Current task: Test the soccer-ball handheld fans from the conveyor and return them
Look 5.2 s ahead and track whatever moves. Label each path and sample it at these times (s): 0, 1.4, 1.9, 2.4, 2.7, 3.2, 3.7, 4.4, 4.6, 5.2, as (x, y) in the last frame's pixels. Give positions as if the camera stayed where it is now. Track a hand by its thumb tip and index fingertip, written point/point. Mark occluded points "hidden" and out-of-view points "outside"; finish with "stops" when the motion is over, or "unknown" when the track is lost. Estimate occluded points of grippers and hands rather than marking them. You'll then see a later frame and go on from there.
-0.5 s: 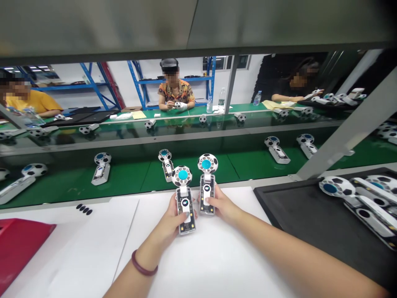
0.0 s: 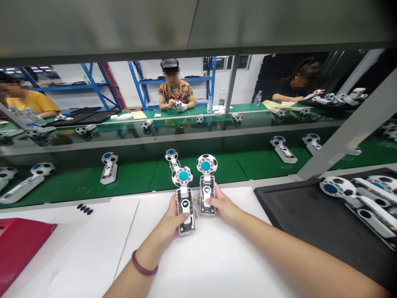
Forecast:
soccer-ball handheld fan: (184, 203) (180, 175) (253, 153) (239, 151) stops
soccer-ball handheld fan: (207, 186) hidden hidden outside (357, 217) (338, 204) stops
soccer-ball handheld fan: (173, 161) (173, 161) (173, 161) (215, 157) (221, 158) (221, 185) (229, 180) (226, 190) (214, 189) (211, 190)
soccer-ball handheld fan: (109, 167) (109, 167) (109, 167) (109, 167) (109, 167) (109, 167) (165, 161) (186, 200) stops
left hand: (191, 213)/(185, 194) (183, 162)/(168, 158) (243, 150)/(232, 141) (219, 162)/(212, 159) (217, 165)/(212, 154) (218, 192)/(209, 166) (170, 156)/(169, 159) (185, 184)/(177, 179) (195, 202)/(185, 189) (195, 208)/(190, 191)

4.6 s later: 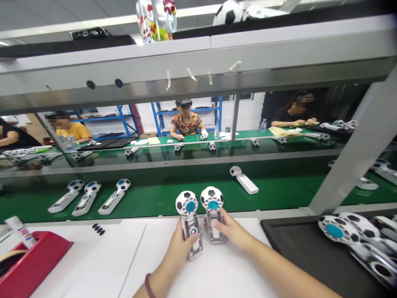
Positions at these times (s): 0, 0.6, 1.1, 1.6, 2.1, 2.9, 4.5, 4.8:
soccer-ball handheld fan: (190, 224) (191, 225) (192, 224) (193, 224) (193, 224) (194, 225) hidden (181, 187)
soccer-ball handheld fan: (115, 196) (115, 196) (115, 196) (115, 196) (115, 196) (115, 196) (115, 196) (135, 193)
soccer-ball handheld fan: (87, 198) (87, 198) (87, 198) (87, 198) (87, 198) (87, 198) (87, 198) (124, 194)
left hand: (198, 228)/(190, 215) (198, 234)/(195, 217) (200, 234)/(197, 216) (200, 234)/(196, 216) (199, 232)/(196, 216) (200, 238)/(198, 216) unknown
right hand: (210, 220)/(209, 208) (210, 227)/(209, 212) (209, 227)/(206, 213) (210, 227)/(206, 212) (210, 227)/(208, 211) (210, 232)/(208, 212) unknown

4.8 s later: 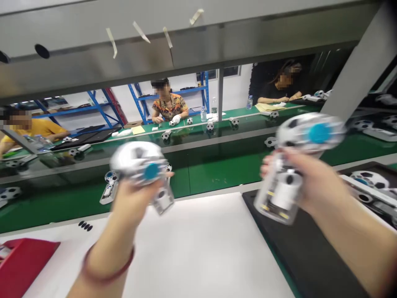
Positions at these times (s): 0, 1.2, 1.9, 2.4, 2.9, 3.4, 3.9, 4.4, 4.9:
soccer-ball handheld fan: (149, 176) (182, 163) stops
soccer-ball handheld fan: (122, 185) (168, 172) (131, 225) (173, 203) (171, 205) (173, 204) (176, 204) (176, 203) (114, 189)
soccer-ball handheld fan: (107, 189) (151, 179) (162, 216) (170, 209) (170, 210) (171, 210) (171, 209) (170, 210) (185, 242)
left hand: (170, 172)/(167, 164) (150, 177)/(153, 182) (150, 207)/(165, 202) (175, 214)/(174, 204) (177, 216)/(174, 206) (177, 216)/(175, 204) (175, 212)/(175, 204) (174, 209)/(175, 207) (194, 244)/(192, 250)

